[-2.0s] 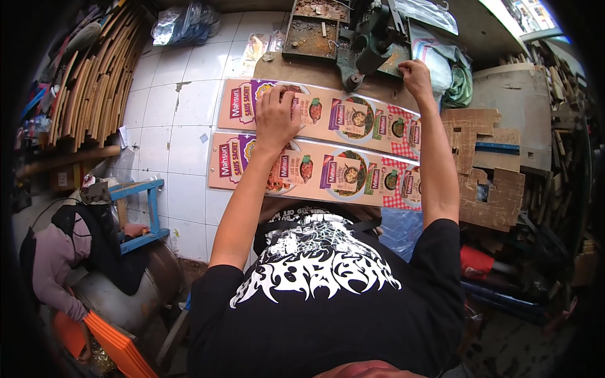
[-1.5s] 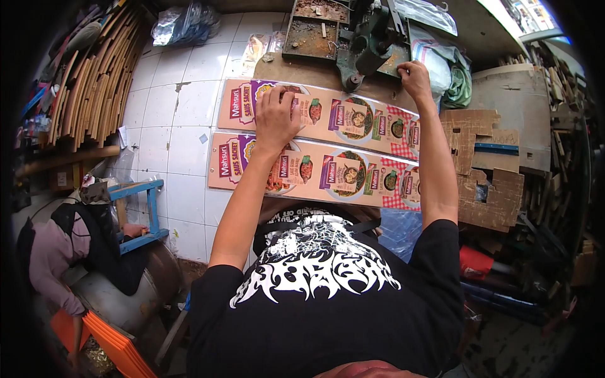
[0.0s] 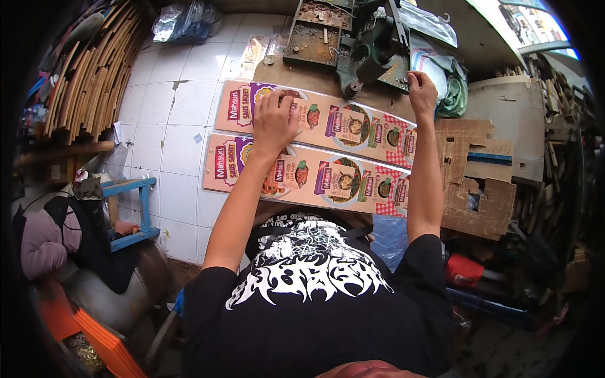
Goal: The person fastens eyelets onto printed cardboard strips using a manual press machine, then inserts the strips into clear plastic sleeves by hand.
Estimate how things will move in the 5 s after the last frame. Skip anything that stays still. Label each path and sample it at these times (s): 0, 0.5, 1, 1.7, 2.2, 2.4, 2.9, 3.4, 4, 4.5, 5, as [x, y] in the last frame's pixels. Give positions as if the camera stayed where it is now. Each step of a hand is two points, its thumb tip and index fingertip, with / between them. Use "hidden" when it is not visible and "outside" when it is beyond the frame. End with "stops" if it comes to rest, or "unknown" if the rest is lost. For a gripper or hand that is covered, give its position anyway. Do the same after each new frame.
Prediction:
right hand: [409, 74]/[409, 73] [401, 78]/[401, 76] [381, 84]/[382, 83] [358, 87]/[360, 83] [357, 87]/[360, 85] [356, 85]/[358, 84] [393, 103]/[389, 102] [443, 178]/[438, 171] [424, 157]/[428, 158] [421, 152]/[421, 153] [424, 148]/[428, 149]

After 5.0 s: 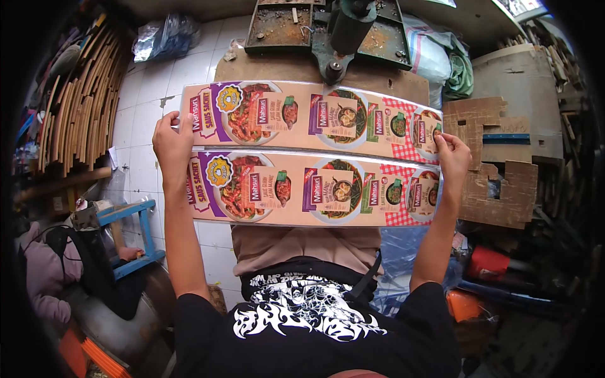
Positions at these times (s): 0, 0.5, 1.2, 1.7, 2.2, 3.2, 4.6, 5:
printed Mahsuri cardboard strip in clear sleeve: [310, 115] [309, 116] [309, 116] [308, 115] [314, 111] [388, 173] [330, 245] [341, 257]
left hand: [188, 114]/[175, 113] [188, 115]/[177, 112] [188, 115]/[177, 109] [175, 117]/[172, 109] [150, 121]/[150, 104] [224, 162]/[223, 131] [232, 224]/[225, 193] [273, 235]/[272, 204]
right hand: [438, 135]/[443, 135] [438, 133]/[442, 131] [438, 131]/[441, 128] [439, 129]/[439, 125] [439, 125]/[437, 121] [514, 240]/[511, 234] [367, 213]/[364, 234] [365, 233]/[360, 247]

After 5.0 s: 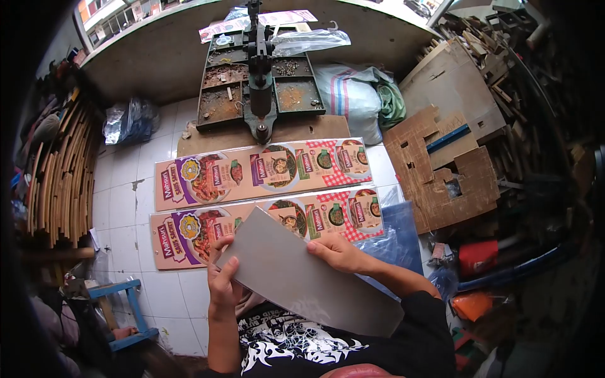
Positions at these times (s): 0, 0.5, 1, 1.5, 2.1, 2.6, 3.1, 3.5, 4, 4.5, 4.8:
printed Mahsuri cardboard strip in clear sleeve: [302, 277] [297, 266] [297, 213] [285, 188] [280, 177] [277, 175] [277, 173] [278, 176] [288, 190] stops
left hand: [234, 260]/[230, 236] [235, 249]/[231, 229] [256, 164]/[261, 158] [245, 151]/[256, 151] stops
right hand: [309, 245]/[313, 262] [305, 242]/[305, 256] [321, 185]/[317, 169] [303, 157]/[299, 145] [304, 153]/[301, 143] [303, 153]/[300, 143] [303, 154]/[300, 144] [302, 153]/[299, 143] stops

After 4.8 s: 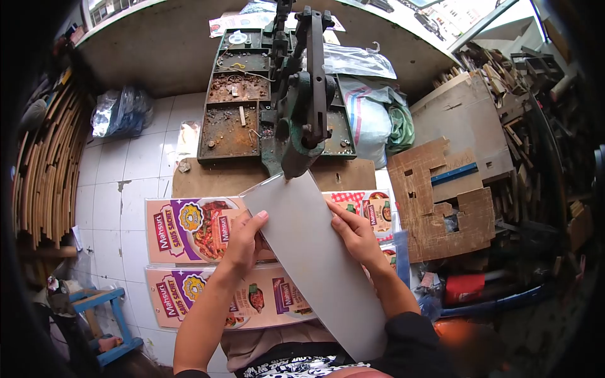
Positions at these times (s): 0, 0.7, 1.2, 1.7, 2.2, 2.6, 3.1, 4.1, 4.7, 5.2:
printed Mahsuri cardboard strip in clear sleeve: [317, 263] [321, 277] [317, 277] [284, 285] [278, 270] [269, 263] [270, 261] [327, 293] [331, 312] [369, 324]
left hand: [264, 210]/[276, 207] [271, 222]/[282, 214] [253, 233]/[275, 222] [228, 247]/[250, 250] [222, 244]/[244, 243] [221, 241]/[242, 237] [223, 239]/[243, 235] [284, 259]/[294, 242] [300, 316]/[297, 307] [304, 353]/[296, 348]
right hand: [333, 218]/[327, 200] [351, 211]/[336, 214] [337, 206]/[333, 198] [332, 214]/[327, 206] [302, 177]/[299, 171] [292, 178]/[290, 170] [291, 181]/[287, 170] [365, 284]/[365, 255] [381, 311]/[375, 308] [387, 343]/[376, 356]

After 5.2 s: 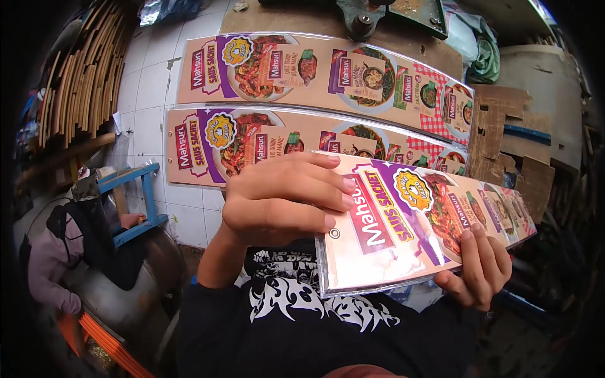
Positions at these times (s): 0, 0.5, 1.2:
printed Mahsuri cardboard strip in clear sleeve: [444, 215] [442, 217] [476, 256]
left hand: [337, 230]/[328, 216] [323, 236]/[323, 228] [308, 282]/[323, 283]
right hand: [440, 264]/[432, 276] [442, 263]/[425, 283] [448, 281]/[422, 297]

